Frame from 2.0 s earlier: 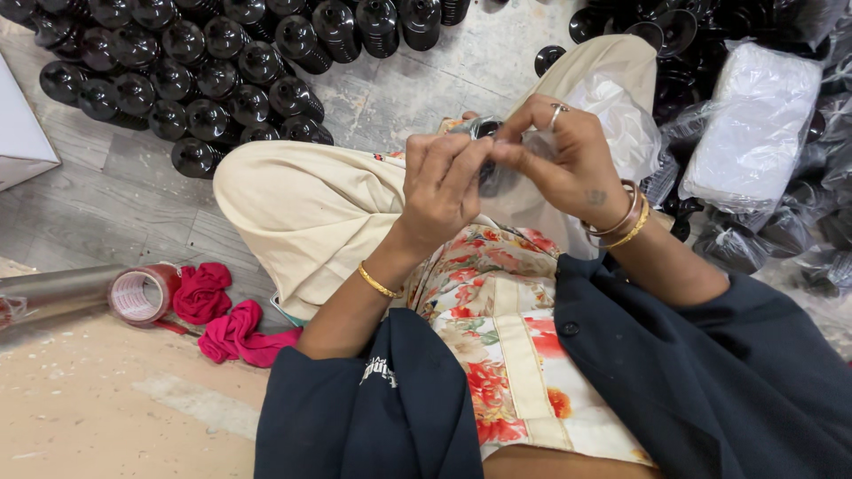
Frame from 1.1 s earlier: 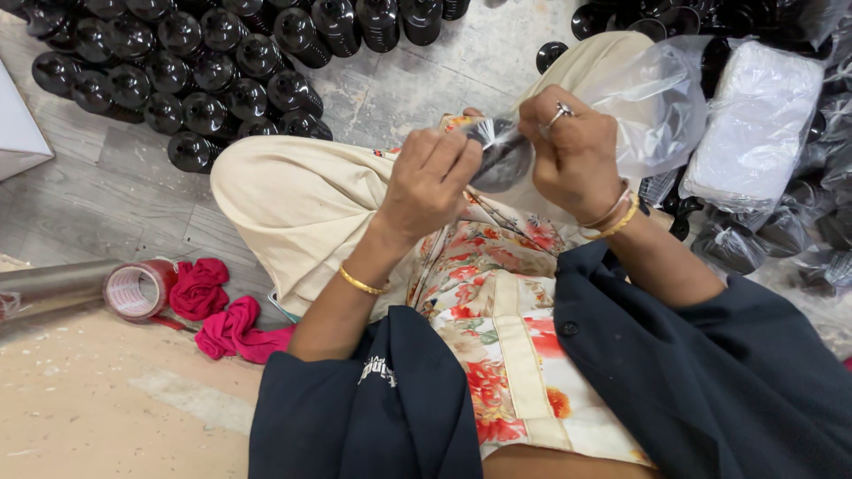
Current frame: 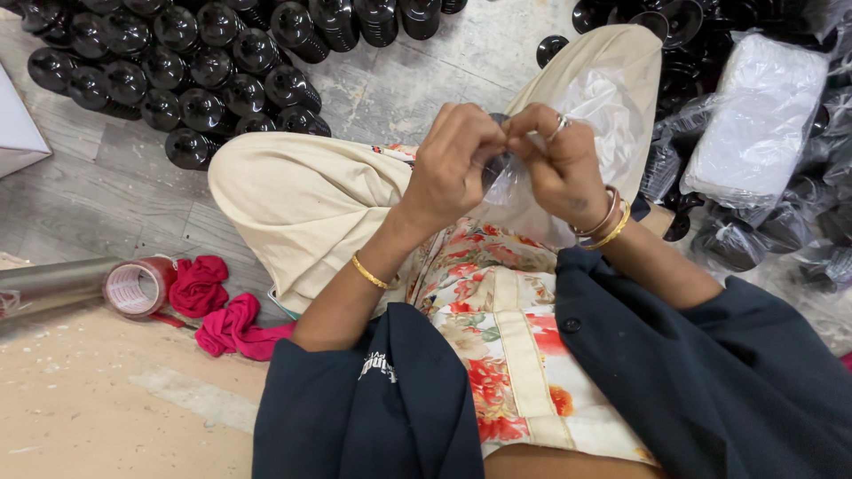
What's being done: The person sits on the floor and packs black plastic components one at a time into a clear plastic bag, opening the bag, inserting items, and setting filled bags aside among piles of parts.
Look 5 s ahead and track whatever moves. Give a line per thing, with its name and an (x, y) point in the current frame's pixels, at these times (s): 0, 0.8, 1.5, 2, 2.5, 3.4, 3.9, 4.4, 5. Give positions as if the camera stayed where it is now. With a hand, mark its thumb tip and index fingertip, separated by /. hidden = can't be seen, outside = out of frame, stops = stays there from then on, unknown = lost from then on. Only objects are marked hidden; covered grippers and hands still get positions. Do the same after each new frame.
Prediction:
stack of black plastic parts in a clear bag: (495, 152) (506, 130) (500, 125) (496, 127) (498, 134) (483, 101) hidden hidden hidden
bunch of clear plastic bags: (599, 126) (540, 204) (610, 111) (639, 87) (648, 89) (692, 104) (695, 93) (706, 92) (742, 149)
left hand: (490, 146)/(495, 133) (488, 159)/(502, 138) (500, 178)/(496, 183) (503, 181)/(499, 183) (490, 174)/(497, 178) (458, 140)/(462, 128) unknown
right hand: (520, 141)/(513, 140) (507, 156)/(531, 120) (528, 168)/(520, 155) (525, 178)/(522, 164) (545, 158)/(546, 142) (518, 118)/(518, 111) (570, 84)/(583, 89) (565, 95)/(579, 97) (602, 141)/(614, 140)

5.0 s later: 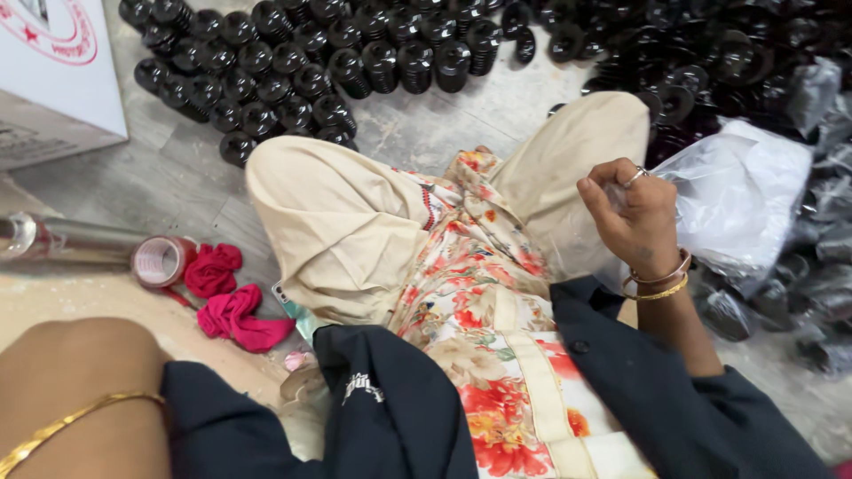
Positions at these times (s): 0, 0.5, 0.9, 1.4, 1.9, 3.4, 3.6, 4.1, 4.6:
bunch of clear plastic bags: (706, 200) (721, 295) (654, 163) (587, 47) (474, 70) (424, 113) (428, 118) (451, 105) (452, 123)
right hand: (584, 182)/(595, 183) (774, 263)/(763, 240) (680, 73)/(679, 70) outside (439, 5)/outside (412, 52)/(414, 73) (411, 65)/(417, 86) (384, 110)/(399, 122) (394, 108)/(403, 127)

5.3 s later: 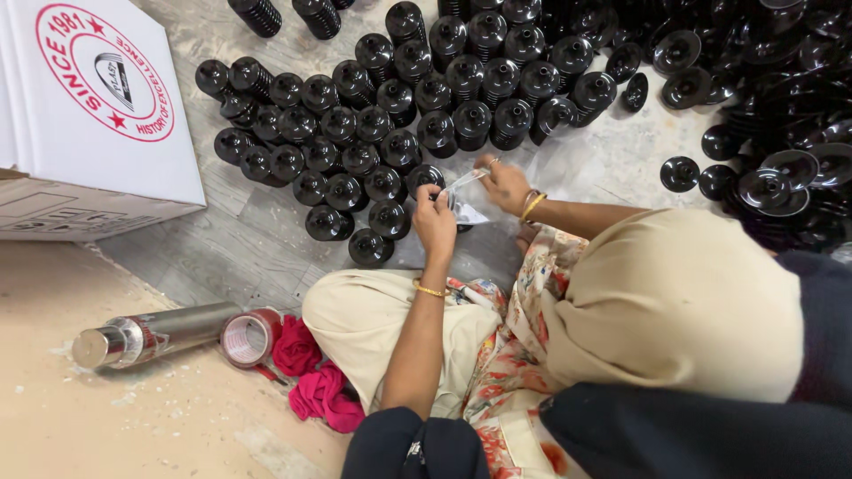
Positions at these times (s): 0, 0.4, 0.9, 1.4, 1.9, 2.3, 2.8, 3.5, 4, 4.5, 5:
bunch of clear plastic bags: (552, 170) (542, 179) (534, 186) (546, 169) (561, 120) (612, 110) (557, 232) (552, 152) (577, 147) (607, 140) (590, 139)
stack of black plastic parts: (459, 216) (459, 216) (469, 218) (489, 223) (461, 198) (463, 187) (471, 195) (470, 177) (476, 198) (470, 170) (474, 193)
single clear plastic bag: (473, 206) (467, 218) (472, 216) (487, 223) (456, 216) (457, 200) (478, 200) (476, 190) (483, 209) (480, 182) (488, 204)
left hand: (443, 193)/(437, 190) (435, 216)/(437, 213) (446, 209)/(454, 208) (450, 201)/(465, 208) (451, 237)/(444, 216) (434, 217)/(431, 207) (505, 239)/(513, 226) (460, 202)/(466, 182) (465, 209)/(479, 189) (483, 193)/(480, 187) (470, 204)/(477, 185)
right hand: (474, 176)/(480, 169) (467, 201)/(468, 194) (483, 208)/(480, 202) (472, 183)/(474, 193) (492, 219)/(485, 207) (503, 181)/(486, 177) (488, 173)/(488, 186) (478, 203)/(475, 198) (487, 198)/(486, 187) (496, 183)/(485, 161) (492, 190)/(479, 177)

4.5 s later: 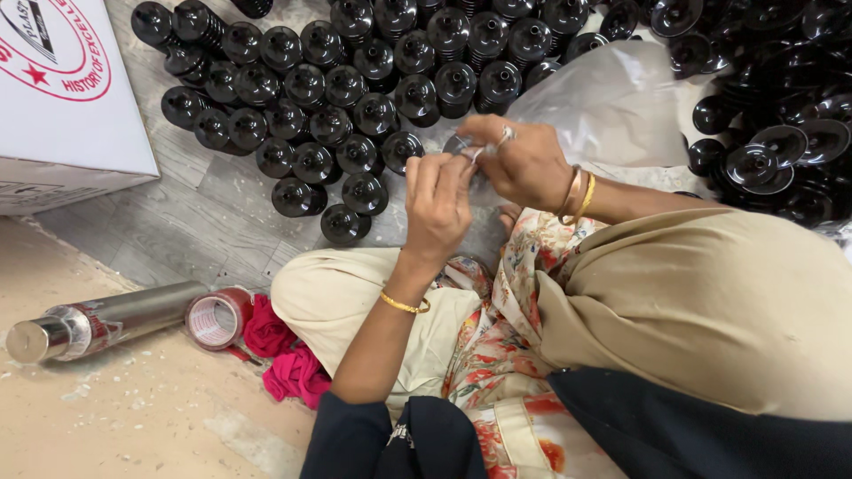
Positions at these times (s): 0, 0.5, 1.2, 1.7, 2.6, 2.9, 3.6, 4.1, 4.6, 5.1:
bunch of clear plastic bags: (599, 109) (581, 108) (581, 132) (553, 146) (555, 141) (605, 118) (569, 144) (563, 156) (571, 158) (557, 164)
stack of black plastic parts: (461, 153) (468, 180) (464, 173) (465, 175) (467, 186) (470, 175) (472, 197) (470, 188) (467, 176) (467, 174)
single clear plastic bag: (462, 153) (471, 178) (466, 173) (468, 174) (468, 183) (470, 174) (473, 195) (471, 186) (468, 176) (469, 174)
left hand: (465, 166)/(463, 159) (451, 177)/(460, 157) (465, 194)/(474, 176) (466, 177)/(469, 172) (451, 190)/(462, 175) (459, 172)/(457, 167) (459, 179)/(454, 174) (476, 200)/(466, 177) (460, 186)/(457, 181) (466, 189)/(460, 175)
right hand: (479, 154)/(468, 130) (475, 162)/(461, 148) (473, 156)/(476, 156) (472, 158)/(474, 160) (474, 186)/(475, 162) (477, 168)/(474, 155) (471, 180)/(471, 179) (479, 170)/(481, 168) stops

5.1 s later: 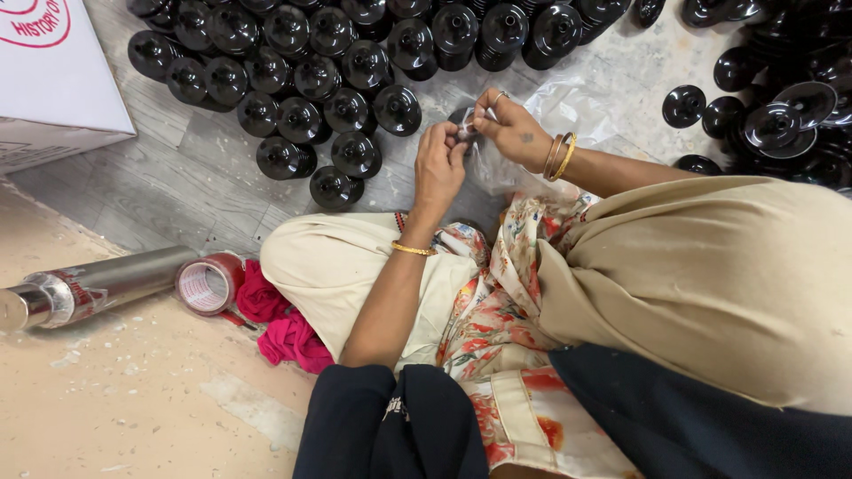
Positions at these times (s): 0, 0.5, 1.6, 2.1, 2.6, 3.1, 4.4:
bunch of clear plastic bags: (559, 117) (553, 118) (529, 155) (576, 90) (535, 148) (572, 114) (611, 74)
stack of black plastic parts: (463, 128) (468, 131) (474, 139) (473, 122) (477, 110) (473, 125) (483, 133)
single clear plastic bag: (465, 128) (470, 131) (475, 136) (473, 121) (481, 109) (474, 126) (484, 132)
left hand: (462, 144)/(456, 129) (465, 138)/(463, 118) (467, 134)/(466, 130) (461, 137)/(465, 129) (467, 151)/(477, 143) (467, 131)/(464, 125) (478, 141)/(481, 134)
right hand: (474, 120)/(477, 117) (476, 122)/(479, 119) (479, 117)/(480, 117) (491, 111)/(481, 102) (505, 87)/(500, 92) (486, 132)/(489, 131) (498, 131)/(492, 116)

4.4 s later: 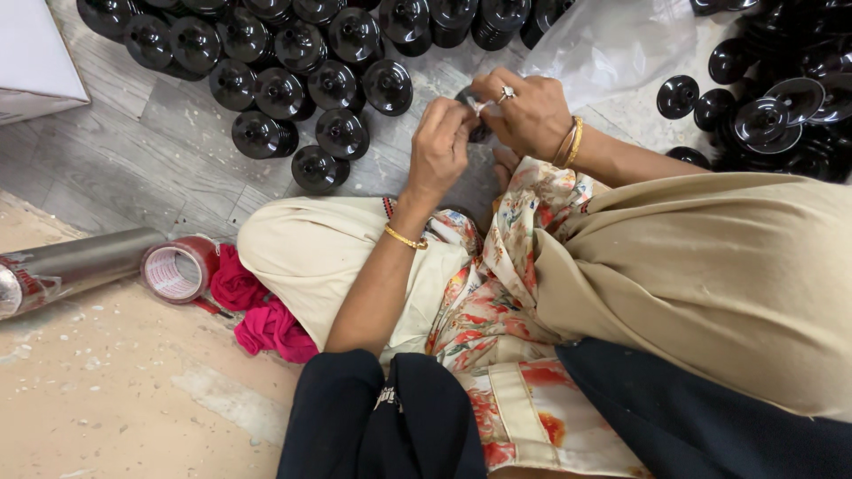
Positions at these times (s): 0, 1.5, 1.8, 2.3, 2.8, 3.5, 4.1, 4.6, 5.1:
bunch of clear plastic bags: (606, 56) (576, 116) (584, 106) (573, 106) (535, 141) (557, 102) (535, 158) (559, 108) (569, 98)
stack of black plastic parts: (473, 113) (474, 112) (479, 135) (483, 139) (476, 142) (475, 143) (476, 145) (475, 133) (473, 129)
single clear plastic bag: (474, 112) (477, 111) (480, 132) (483, 136) (477, 139) (475, 139) (478, 141) (475, 131) (473, 127)
left hand: (468, 121)/(471, 113) (462, 139)/(469, 126) (478, 148)/(490, 135) (473, 132)/(481, 123) (469, 126)/(475, 119) (466, 119)/(465, 114) (468, 130)/(481, 118) (469, 120)/(464, 115) (460, 121)/(460, 116)
right hand: (488, 111)/(483, 95) (494, 86)/(496, 88) (496, 110)/(491, 105) (490, 109)/(490, 105) (490, 109)/(485, 92) (476, 126)/(477, 120) (487, 125)/(483, 123) (484, 110)/(475, 101) (484, 117)/(485, 110)

